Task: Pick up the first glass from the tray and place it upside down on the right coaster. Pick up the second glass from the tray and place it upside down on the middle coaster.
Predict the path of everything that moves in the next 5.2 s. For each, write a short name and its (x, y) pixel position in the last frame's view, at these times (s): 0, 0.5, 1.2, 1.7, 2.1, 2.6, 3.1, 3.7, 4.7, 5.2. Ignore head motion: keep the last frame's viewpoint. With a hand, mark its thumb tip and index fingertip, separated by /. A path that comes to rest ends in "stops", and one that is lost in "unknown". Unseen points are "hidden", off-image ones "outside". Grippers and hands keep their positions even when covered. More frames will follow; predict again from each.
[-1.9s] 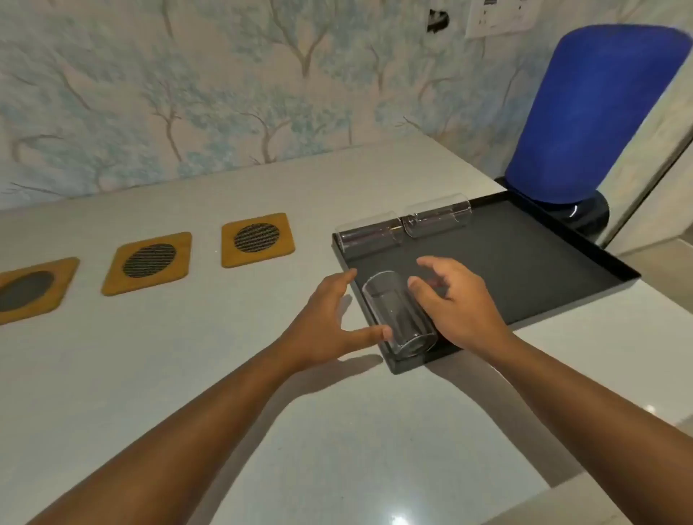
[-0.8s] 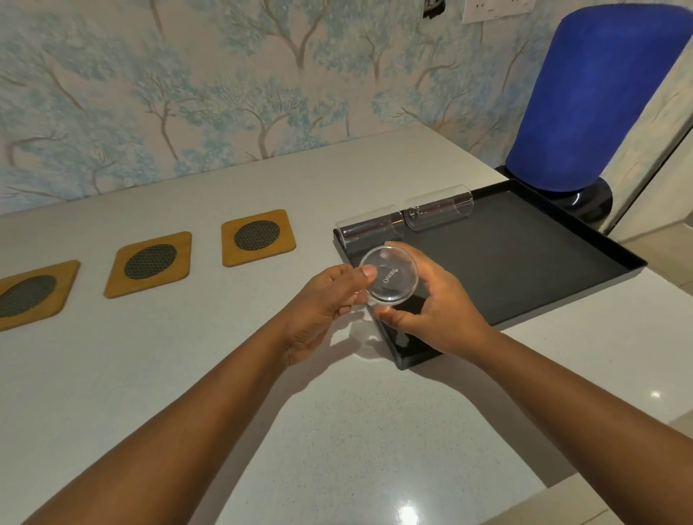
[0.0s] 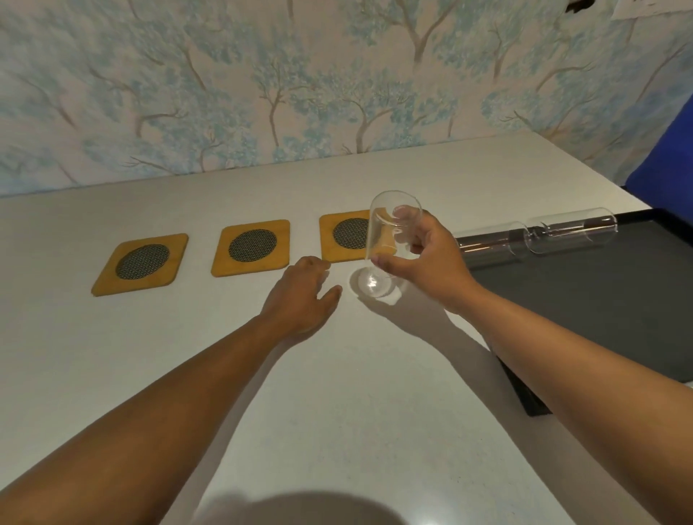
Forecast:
clear drinking glass: (392, 229) (358, 203) stops
clear drinking glass: (493, 244) (493, 244) (493, 244) (493, 244) (493, 244) (493, 244) (493, 244) (493, 244) (489, 229) (342, 230)
left hand: (339, 286)/(327, 265) (323, 257)/(324, 256) (324, 255)/(325, 251) (324, 256)/(326, 250) (324, 255)/(326, 251) (325, 254)/(326, 251) (332, 256)/(329, 256) (483, 278)/(447, 227) (451, 274)/(414, 237) (271, 281)/(259, 259)
right hand: (373, 258)/(390, 214) (343, 220)/(363, 194) (343, 233)/(367, 196) (344, 232)/(369, 198) (343, 232)/(369, 198) (342, 232)/(376, 192) (353, 225)/(383, 178) (508, 264)/(497, 216) (503, 249)/(490, 207) (342, 261)/(346, 213)

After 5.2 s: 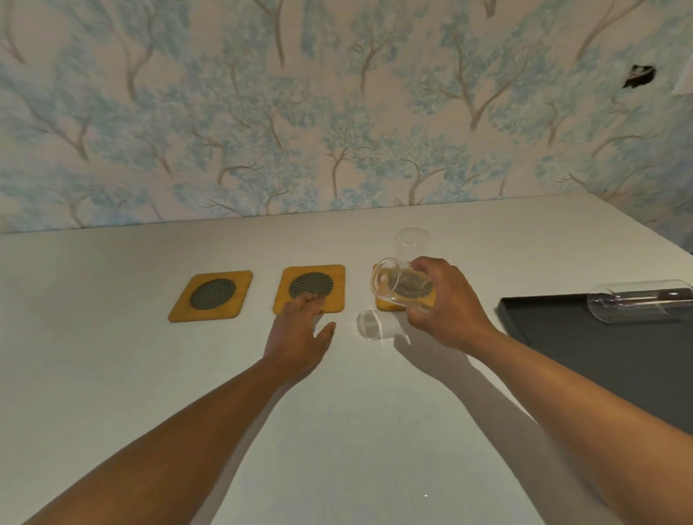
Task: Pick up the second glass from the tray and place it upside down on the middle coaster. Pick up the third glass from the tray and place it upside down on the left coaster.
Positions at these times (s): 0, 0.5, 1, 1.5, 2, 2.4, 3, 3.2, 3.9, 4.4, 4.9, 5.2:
clear drinking glass: (404, 283) (324, 265) (309, 262) stops
clear drinking glass: (641, 302) (641, 302) (641, 302) (641, 302) (641, 302) (641, 302) (641, 302) (641, 302) (641, 302) (614, 304) (607, 296) (537, 283)
left hand: (329, 324)/(319, 301) (286, 307)/(282, 307) (283, 306)/(282, 298) (283, 306)/(281, 298) (284, 306)/(281, 300) (284, 306)/(282, 300) (285, 308)/(280, 293) (288, 312)/(289, 300) (526, 341)/(518, 319) (539, 348)/(529, 335) (536, 344)/(528, 325) (476, 343)/(472, 320)
right hand: (403, 312)/(408, 266) (316, 287)/(332, 258) (298, 279)/(319, 252) (297, 279)/(320, 251) (298, 280)/(321, 253) (298, 280)/(322, 254) (297, 281)/(332, 247) (313, 290)/(334, 254) (575, 301)/(567, 277) (655, 312)/(615, 275) (653, 315)/(616, 275) (569, 311)/(543, 263)

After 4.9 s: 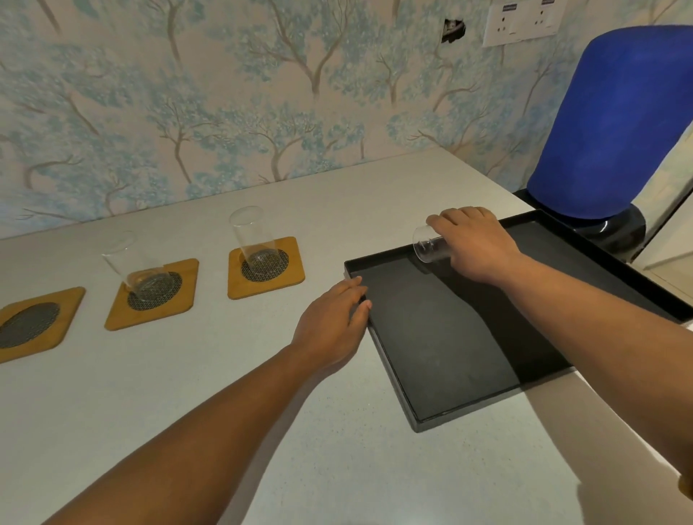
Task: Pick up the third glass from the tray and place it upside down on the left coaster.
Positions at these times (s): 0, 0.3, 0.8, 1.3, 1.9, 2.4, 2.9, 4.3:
clear drinking glass: (444, 240) (381, 239) (176, 294) (108, 292) (83, 285) (85, 287) (91, 286) (93, 286)
left hand: (365, 300)/(364, 283) (307, 314)/(308, 291) (58, 380)/(63, 352) outside outside outside stops
right hand: (462, 251)/(432, 222) (386, 264)/(357, 223) (114, 350)/(96, 294) outside/(10, 287) outside/(13, 274) outside/(18, 277) (2, 336)/(32, 279) (6, 339)/(46, 272)

